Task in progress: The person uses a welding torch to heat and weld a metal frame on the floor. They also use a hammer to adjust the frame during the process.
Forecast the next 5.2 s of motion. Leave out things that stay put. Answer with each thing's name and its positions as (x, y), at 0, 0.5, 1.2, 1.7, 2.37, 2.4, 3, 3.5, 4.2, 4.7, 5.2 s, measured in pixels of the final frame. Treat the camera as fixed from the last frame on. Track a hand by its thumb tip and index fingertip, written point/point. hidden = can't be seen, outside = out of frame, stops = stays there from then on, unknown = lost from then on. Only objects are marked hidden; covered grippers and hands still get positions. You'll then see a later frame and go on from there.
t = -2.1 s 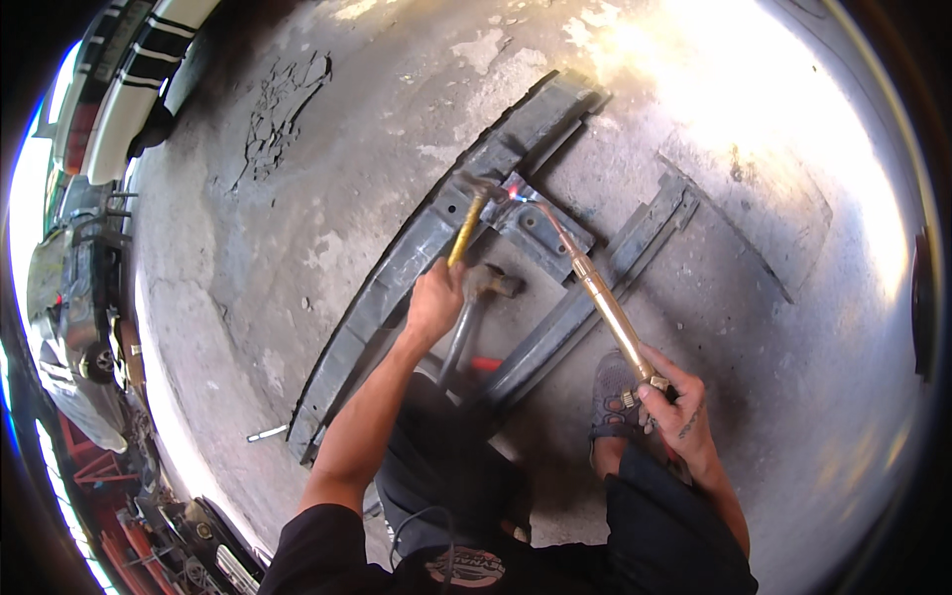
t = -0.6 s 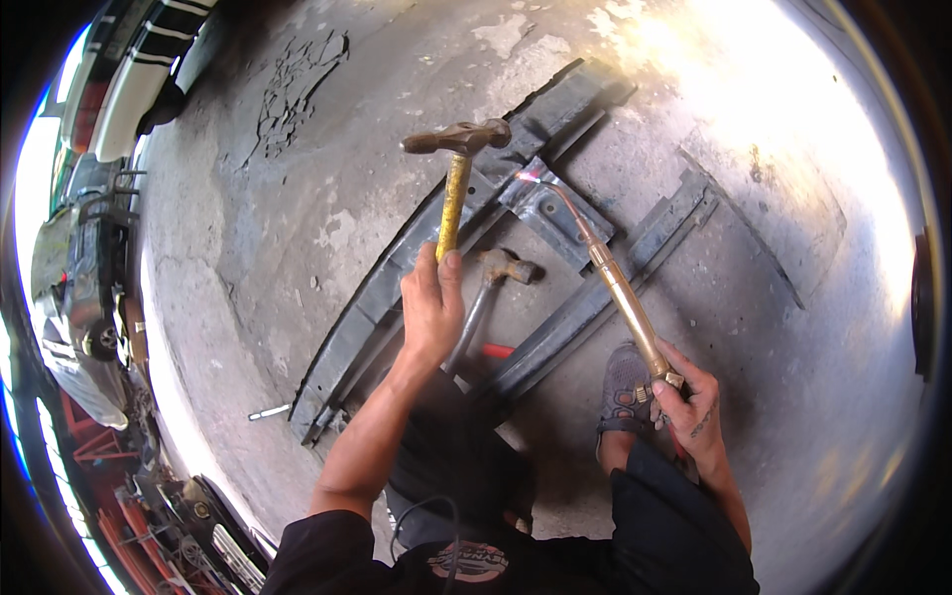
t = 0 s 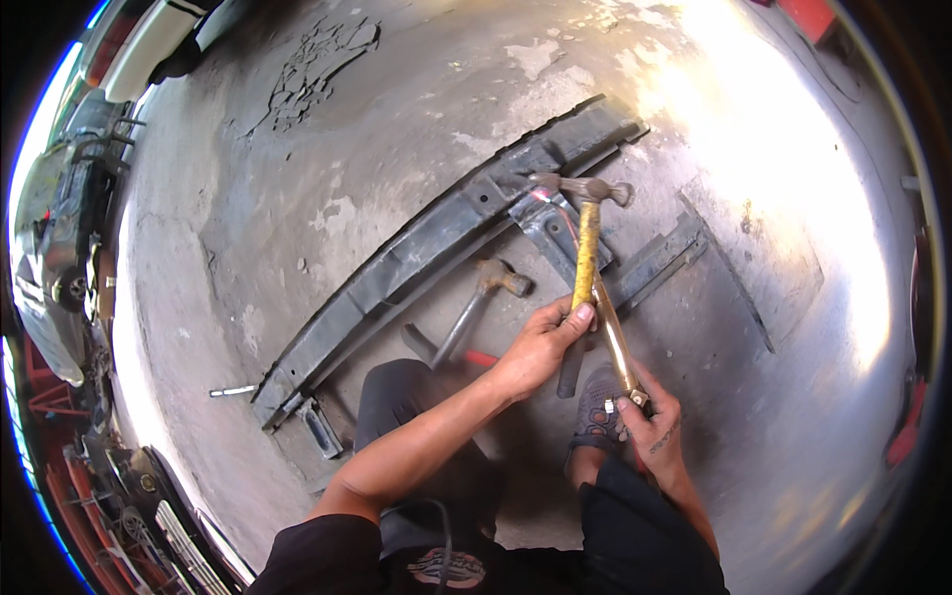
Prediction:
brass welding torch: (608, 320) (583, 303) (574, 299) (577, 301) (586, 307) (588, 307) (578, 302) (559, 307) (543, 307) (540, 308) (536, 305)
yellow-handled ball-peen hammer: (586, 256) (609, 278) (602, 278) (606, 277) (652, 257) (652, 258) (595, 219) (601, 216) (593, 212) stops
left hand: (590, 305)/(600, 320) (612, 320)/(611, 336) (611, 311)/(608, 342) (614, 309)/(611, 339) (604, 331)/(616, 326) (604, 333)/(617, 327) (598, 337)/(608, 343) (582, 348)/(592, 355) (567, 352)/(579, 355) (564, 348)/(575, 352) (557, 352)/(569, 355)
right hand: (625, 402)/(629, 359) (613, 402)/(617, 361) (606, 401)/(608, 361) (596, 358)/(608, 347) (658, 338)/(640, 322) (657, 332)/(638, 320) (612, 258)/(620, 228) (618, 255)/(622, 221) (618, 251)/(616, 215) (618, 242)/(624, 213) (619, 249)/(623, 224)

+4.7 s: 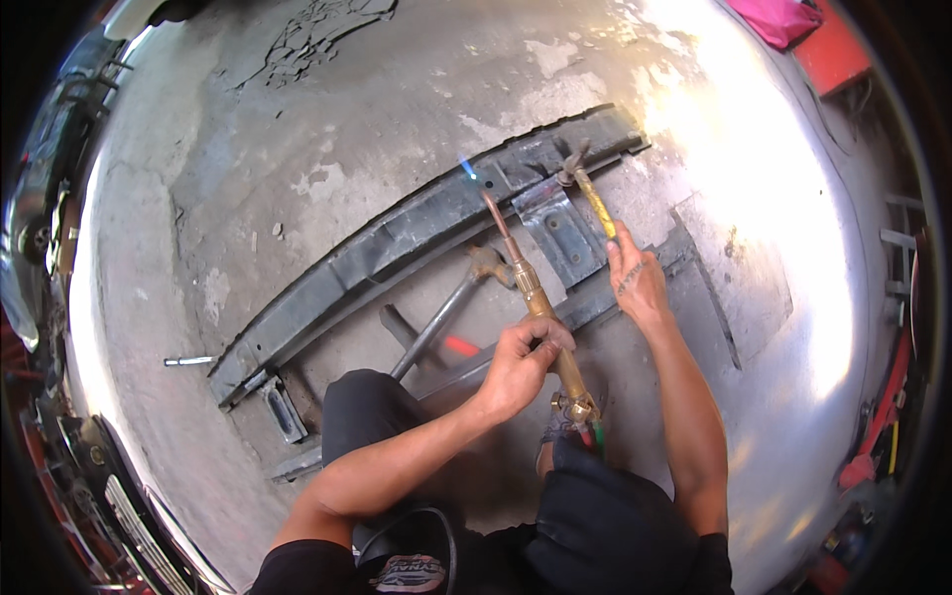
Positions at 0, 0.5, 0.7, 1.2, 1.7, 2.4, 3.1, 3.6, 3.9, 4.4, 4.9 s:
brass welding torch: (537, 299) (533, 296) (525, 295) (526, 299) (517, 302) (522, 302) (581, 268) (591, 274) (573, 283) (625, 277) (643, 269)
yellow-handled ball-peen hammer: (598, 207) (593, 210) (596, 187) (590, 197) (573, 202) (608, 186) (593, 215) (601, 225) (610, 164) (654, 256) hidden
left hand: (558, 340)/(569, 346) (550, 343)/(563, 347) (544, 340)/(558, 342) (542, 342)/(555, 346) (537, 341)/(550, 344) (543, 344)/(555, 347) (598, 331)/(612, 327) (603, 338)/(616, 333) (588, 335)/(602, 333) (632, 331)/(644, 323) (651, 331)/(670, 320)
right hand: (612, 244)/(620, 217) (612, 251)/(618, 228) (616, 233)/(620, 205) (610, 250)/(611, 218) (594, 256)/(597, 220) (609, 243)/(622, 198) (617, 241)/(619, 217) (618, 236)/(630, 206) (627, 216)/(635, 187) (679, 302)/(684, 288) (726, 406)/(731, 390)

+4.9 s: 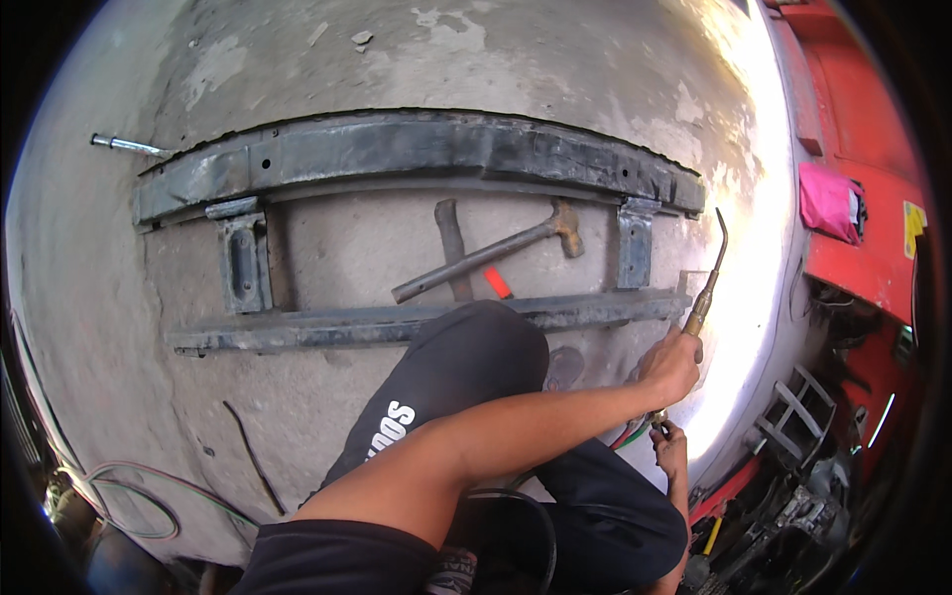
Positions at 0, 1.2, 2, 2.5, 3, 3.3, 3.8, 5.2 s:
brass welding torch: (696, 320) (647, 310) (441, 382) (411, 333) (368, 303) (385, 303) (384, 348) (325, 338)
yellow-handled ball-peen hammer: hidden (653, 300) (402, 242) (397, 271) (388, 265) stops
left hand: (681, 362)/(692, 362) (644, 342)/(649, 342) (461, 402)/(479, 387) (430, 359)/(446, 345) (385, 342)/(407, 335) (395, 334)/(422, 329) (378, 327)/(399, 316) (425, 313)/(422, 287)
right hand: (653, 432)/(657, 422) (650, 359)/(656, 333) (426, 281)/(427, 272) (410, 335)/(403, 317) (435, 336)/(440, 313) (388, 425)/(417, 358) (378, 467)/(422, 374) (381, 406)/(361, 352)

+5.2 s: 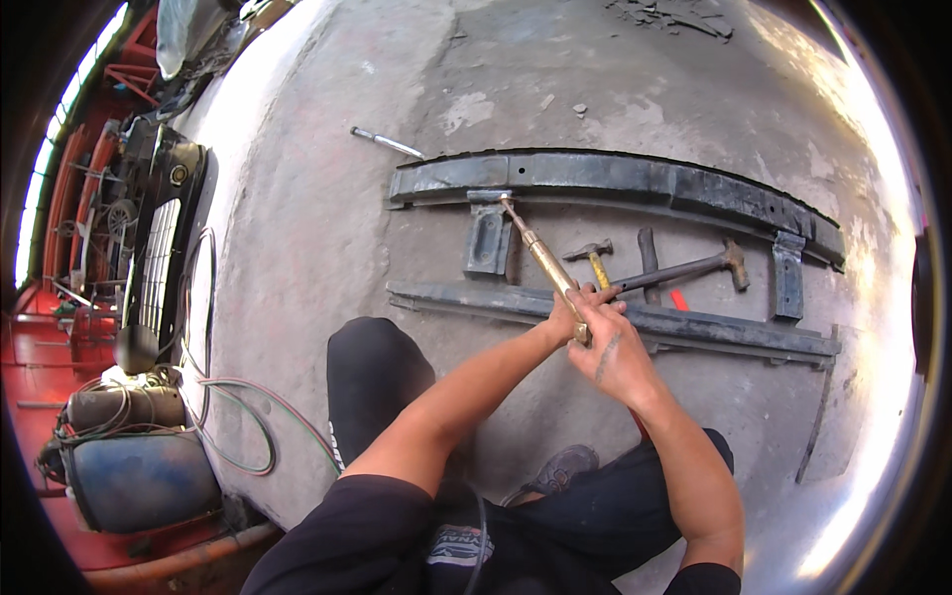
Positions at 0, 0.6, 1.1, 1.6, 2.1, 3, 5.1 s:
yellow-handled ball-peen hammer: (599, 272) (562, 271) (554, 267) (504, 357) stops
left hand: (621, 315)/(620, 301) (551, 302)/(552, 284) (539, 288)/(532, 282) (480, 359)/(486, 349) (474, 349)/(485, 342) (477, 350)/(487, 347) (478, 353)/(488, 351)
right hand: (578, 343)/(577, 290) (582, 331)/(584, 280) (589, 344)/(593, 288) (564, 356)/(574, 307) (568, 358)/(565, 308) (565, 357)/(568, 308) (556, 357)/(566, 311)

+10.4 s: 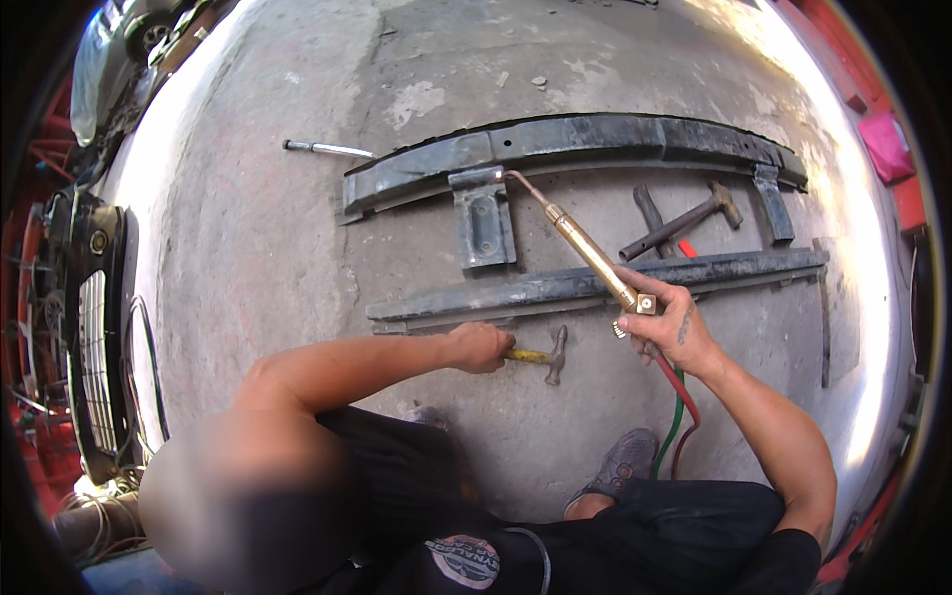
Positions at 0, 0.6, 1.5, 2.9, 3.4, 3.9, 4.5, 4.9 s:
brass welding torch: (589, 253) (586, 251) (585, 254) (587, 256) (586, 252) (594, 246) (606, 229) (605, 227)
yellow-handled ball-peen hammer: (525, 356) (524, 356) (523, 356) (526, 355) (526, 356) (535, 332) stops
left hand: (499, 364)/(500, 354) (499, 365)/(498, 354) (499, 364)/(498, 354) (494, 363)/(495, 351) (497, 365)/(498, 352) (585, 327)/(598, 318) (683, 246)/(689, 247) (689, 257)/(687, 258)
right hand: (624, 324)/(616, 273) (619, 324)/(614, 271) (620, 326)/(613, 271) (616, 317)/(612, 276) (618, 317)/(613, 278) (622, 309)/(613, 262) (649, 290)/(626, 252) (658, 299)/(633, 251)

